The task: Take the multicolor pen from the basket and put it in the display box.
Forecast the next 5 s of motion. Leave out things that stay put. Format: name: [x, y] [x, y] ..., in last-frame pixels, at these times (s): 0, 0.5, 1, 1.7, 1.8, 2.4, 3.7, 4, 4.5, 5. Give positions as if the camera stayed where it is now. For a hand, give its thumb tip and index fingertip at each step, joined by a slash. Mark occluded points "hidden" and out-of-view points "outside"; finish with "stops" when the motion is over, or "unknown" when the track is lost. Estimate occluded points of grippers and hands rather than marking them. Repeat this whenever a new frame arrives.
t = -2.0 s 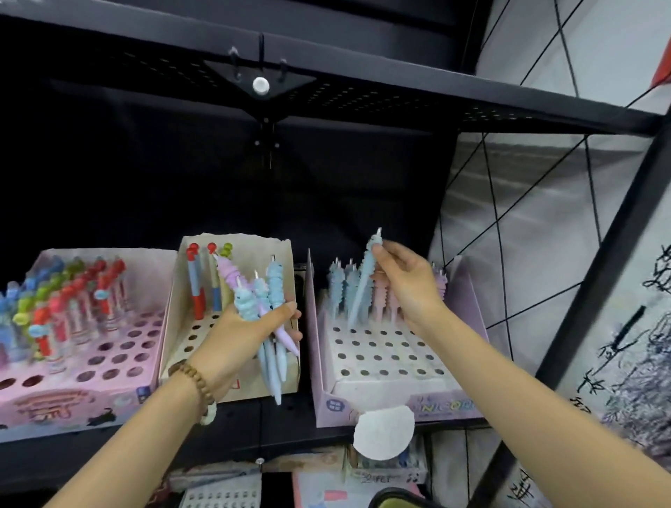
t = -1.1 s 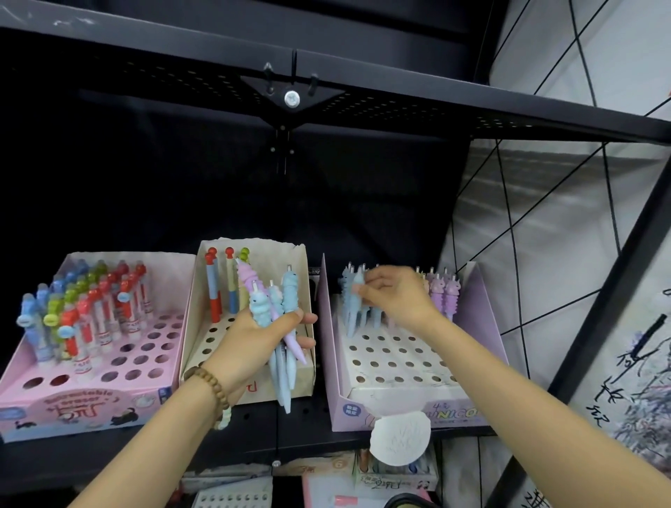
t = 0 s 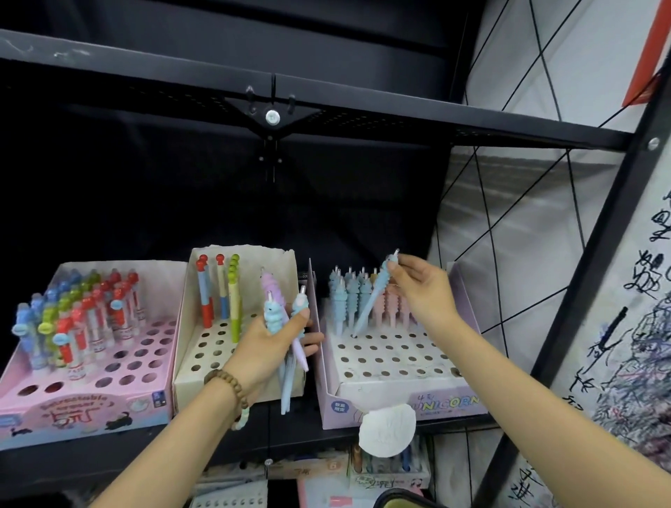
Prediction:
light blue unicorn pen: [375, 293] [354, 310] [354, 310] [355, 308] [355, 308] [355, 308] hidden hidden hidden hidden
light blue unicorn pen: [296, 330] [298, 330] [329, 331] [386, 297] [380, 301] [369, 306] [369, 306] [369, 306] hidden hidden
purple unicorn pen: [285, 319] [284, 323] [311, 323] [298, 324] [299, 323] [311, 321] [448, 296] [433, 302] [431, 305] [429, 308]
light blue unicorn pen: [280, 349] [275, 349] [302, 347] [287, 347] [289, 350] [295, 349] [355, 346] [360, 350] [361, 329] [369, 295]
left hand: [305, 311]/[313, 319] [306, 310]/[311, 315] [328, 302]/[340, 309] [312, 300]/[326, 304] [313, 301]/[324, 312] [325, 303]/[320, 308] [355, 305]/[363, 312] [359, 306]/[364, 310] [354, 288]/[362, 286] [338, 314]/[322, 284]
right hand: [388, 263]/[385, 256] [351, 292]/[353, 285] [343, 298]/[328, 298] [394, 266]/[395, 257] [384, 272]/[386, 262] [378, 282]/[376, 276] [446, 268]/[454, 271] [419, 276]/[433, 281] [409, 280]/[410, 276] [366, 279]/[363, 274]

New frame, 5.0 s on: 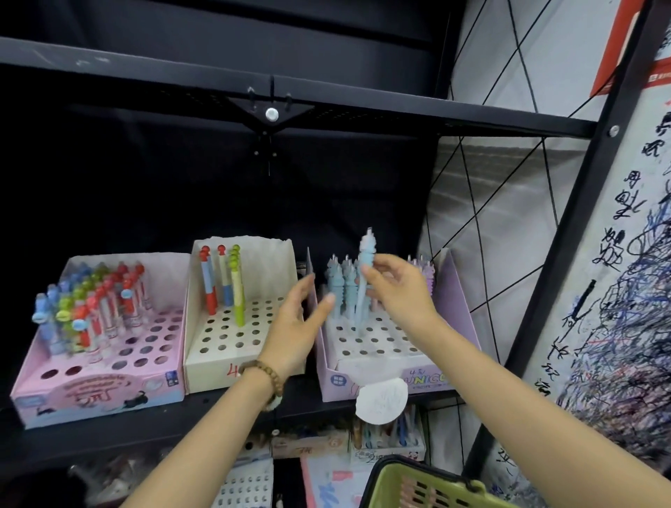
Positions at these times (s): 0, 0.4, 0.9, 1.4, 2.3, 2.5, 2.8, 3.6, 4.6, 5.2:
light blue unicorn pen: [364, 278] [345, 296] [342, 304] [342, 304] [342, 304] [342, 304] [342, 304] [342, 304] hidden hidden
blue and white pen with red top: hidden hidden hidden hidden outside outside outside outside [251, 328] [210, 266]
green and white retractable eraser pen: hidden hidden hidden hidden hidden hidden hidden outside [75, 331] [98, 293]
blue and white pen with red top: hidden hidden hidden hidden outside outside outside [458, 506] [24, 332] [55, 297]
green and cream pen: hidden hidden hidden hidden outside outside outside outside [7, 472] [53, 411]
light blue unicorn pen: hidden hidden hidden hidden outside outside outside outside outside [31, 447]
blue and white pen with red top: hidden hidden hidden hidden hidden outside outside outside outside [35, 338]
left hand: [335, 295]/[319, 269] [354, 345]/[321, 285] [349, 348]/[322, 295] outside outside outside outside outside [73, 345]/[97, 347] [95, 302]/[116, 310]
right hand: [361, 263]/[357, 259] [345, 285]/[340, 286] [352, 310]/[354, 295] outside outside outside outside [520, 468]/[513, 495] [243, 274]/[220, 271] [201, 233]/[201, 221]

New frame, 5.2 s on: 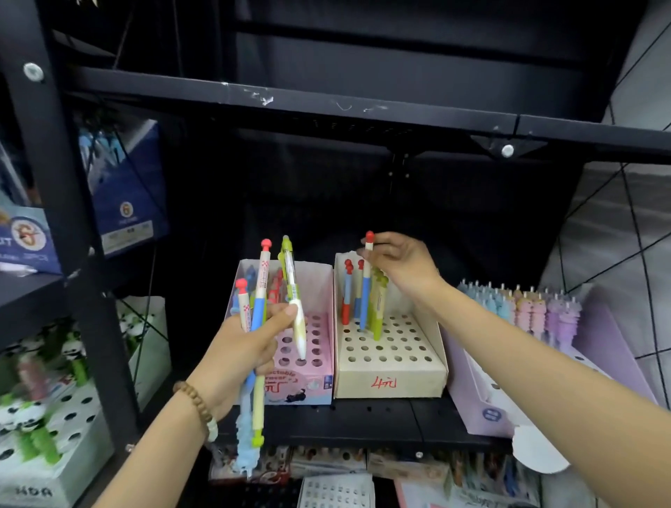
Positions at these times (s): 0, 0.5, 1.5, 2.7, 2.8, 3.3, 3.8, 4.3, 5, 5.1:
blue and white pen with red top: [367, 281] [368, 278] [361, 293] stops
green and white retractable eraser pen: [294, 297] [302, 294] [322, 290] [253, 311] [252, 317] [250, 330] stops
blue and white pen with red top: [260, 296] [269, 292] [290, 288] [173, 349] [171, 347] [188, 343] [333, 296] [371, 281] stops
green and cream pen: [259, 396] [267, 389] [290, 381] [191, 443] [190, 438] [200, 400] [306, 399] [298, 376] [310, 373] [310, 373]
light blue unicorn pen: [246, 424] [256, 417] [278, 412] [181, 488] [183, 487] [192, 479] [290, 453] [289, 437] [304, 433] [305, 432]
blue and white pen with red top: [246, 330] [255, 324] [276, 325] [166, 379] [166, 380] [186, 386] [305, 364] [289, 359] [301, 361] [303, 359]
left hand: [295, 305]/[295, 313] [303, 303]/[304, 307] [324, 299]/[323, 304] [188, 329]/[208, 342] [188, 326]/[208, 341] [209, 316]/[234, 324] [336, 297]/[358, 317] [303, 306]/[319, 321] [312, 305]/[327, 317] [313, 306]/[327, 317]
right hand: [360, 249]/[361, 238] [370, 247]/[369, 234] [357, 274]/[360, 269] [248, 283]/[250, 257] [245, 296]/[248, 272] [247, 292]/[242, 281] [342, 254]/[337, 242] [384, 248]/[380, 235] [376, 249]/[372, 238] [374, 253]/[371, 243]

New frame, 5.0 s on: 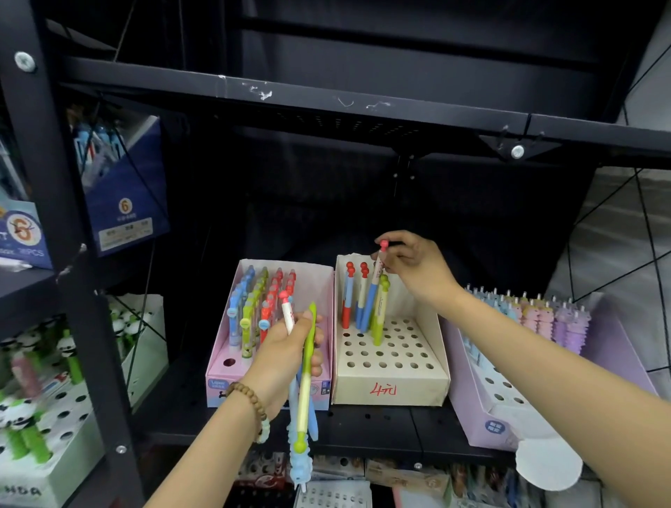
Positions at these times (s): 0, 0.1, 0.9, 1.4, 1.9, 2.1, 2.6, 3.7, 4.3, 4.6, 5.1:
blue and white pen with red top: [373, 286] [372, 290] [364, 306] stops
green and cream pen: [307, 377] [307, 378] [319, 363] [390, 296] [379, 334] [380, 332] [403, 305] [383, 327] [389, 315] stops
light blue unicorn pen: [299, 440] [300, 439] [312, 439] [303, 450] [337, 432] [341, 435] [330, 425] [339, 416] [472, 350] [549, 328] [519, 331]
blue and white pen with red top: [299, 364] [300, 363] [317, 361] [311, 376] [347, 362] [349, 361] [318, 361] [319, 358] [391, 359] [438, 369] [430, 350]
left hand: [311, 308]/[326, 320] [312, 308]/[327, 320] [337, 296]/[350, 320] [344, 315]/[356, 330] [384, 311]/[387, 308] [381, 313]/[389, 313] [313, 299]/[337, 319] [301, 293]/[324, 312] [388, 304]/[408, 324] [425, 308]/[441, 330] [406, 289]/[436, 311]
right hand: [378, 251]/[374, 240] [376, 256]/[373, 245] [347, 289]/[337, 296] [420, 268]/[415, 262] [406, 293]/[389, 287] [389, 294]/[377, 284] [410, 275]/[404, 269] [379, 302]/[387, 305] [512, 344]/[499, 344] [567, 302]/[568, 297] [518, 309]/[519, 306]

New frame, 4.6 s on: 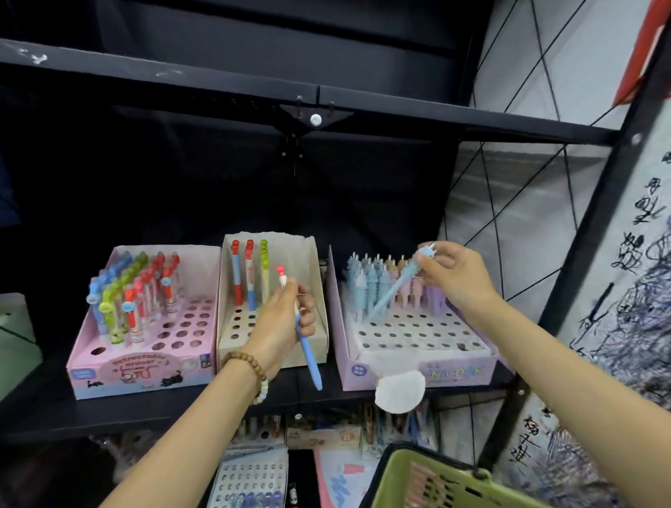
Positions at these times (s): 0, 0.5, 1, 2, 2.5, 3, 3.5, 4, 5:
light blue unicorn pen: [402, 281] [387, 288] [374, 299] hidden hidden hidden hidden hidden hidden
blue and white pen with red top: [300, 327] [295, 312] [300, 319] [260, 256] [253, 269] [252, 270] [252, 286] stops
left hand: [295, 275]/[309, 293] [277, 259]/[305, 277] [293, 266]/[314, 274] [222, 290]/[219, 267] [244, 321]/[228, 277] [258, 277]/[257, 265] [259, 285]/[254, 283] [287, 350]/[287, 322] outside
right hand: [414, 257]/[414, 252] [386, 269]/[387, 267] [367, 292]/[381, 288] [268, 214]/[265, 200] [253, 230]/[252, 214] [245, 232]/[246, 220] [243, 259]/[243, 255] [330, 308]/[323, 288] outside

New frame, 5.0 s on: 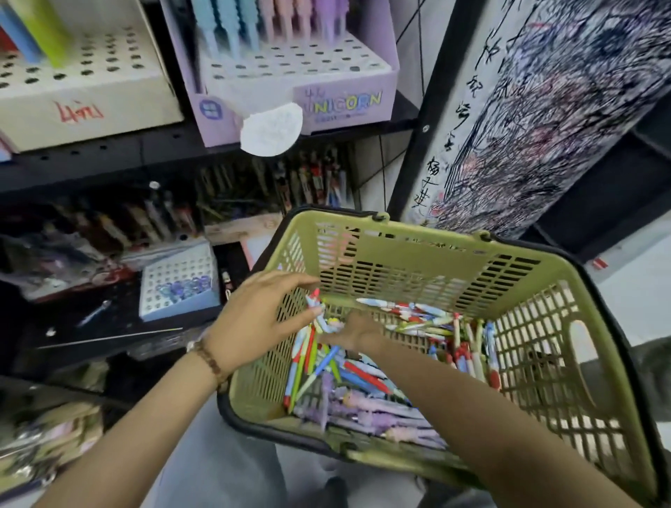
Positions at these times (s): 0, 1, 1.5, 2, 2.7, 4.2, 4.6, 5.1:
light blue unicorn pen: hidden [441, 265] [397, 234] [385, 115] outside outside outside outside
blue and white pen with red top: hidden [373, 293] [351, 264] [291, 172] outside [44, 10] outside outside
bunch of assorted pens: hidden [418, 294] [383, 269] [321, 169] outside [90, 6] outside outside
left hand: [323, 309]/[322, 278] [359, 300]/[351, 308] [376, 257]/[396, 245] [347, 162]/[356, 170] outside/[106, 22] outside/[140, 21] outside outside
right hand: [314, 335]/[345, 341] [401, 269]/[402, 269] [366, 225]/[365, 220] [359, 110]/[330, 95] outside/[273, 2] [243, 16]/[265, 24] outside/[154, 41] [168, 21]/[160, 47]

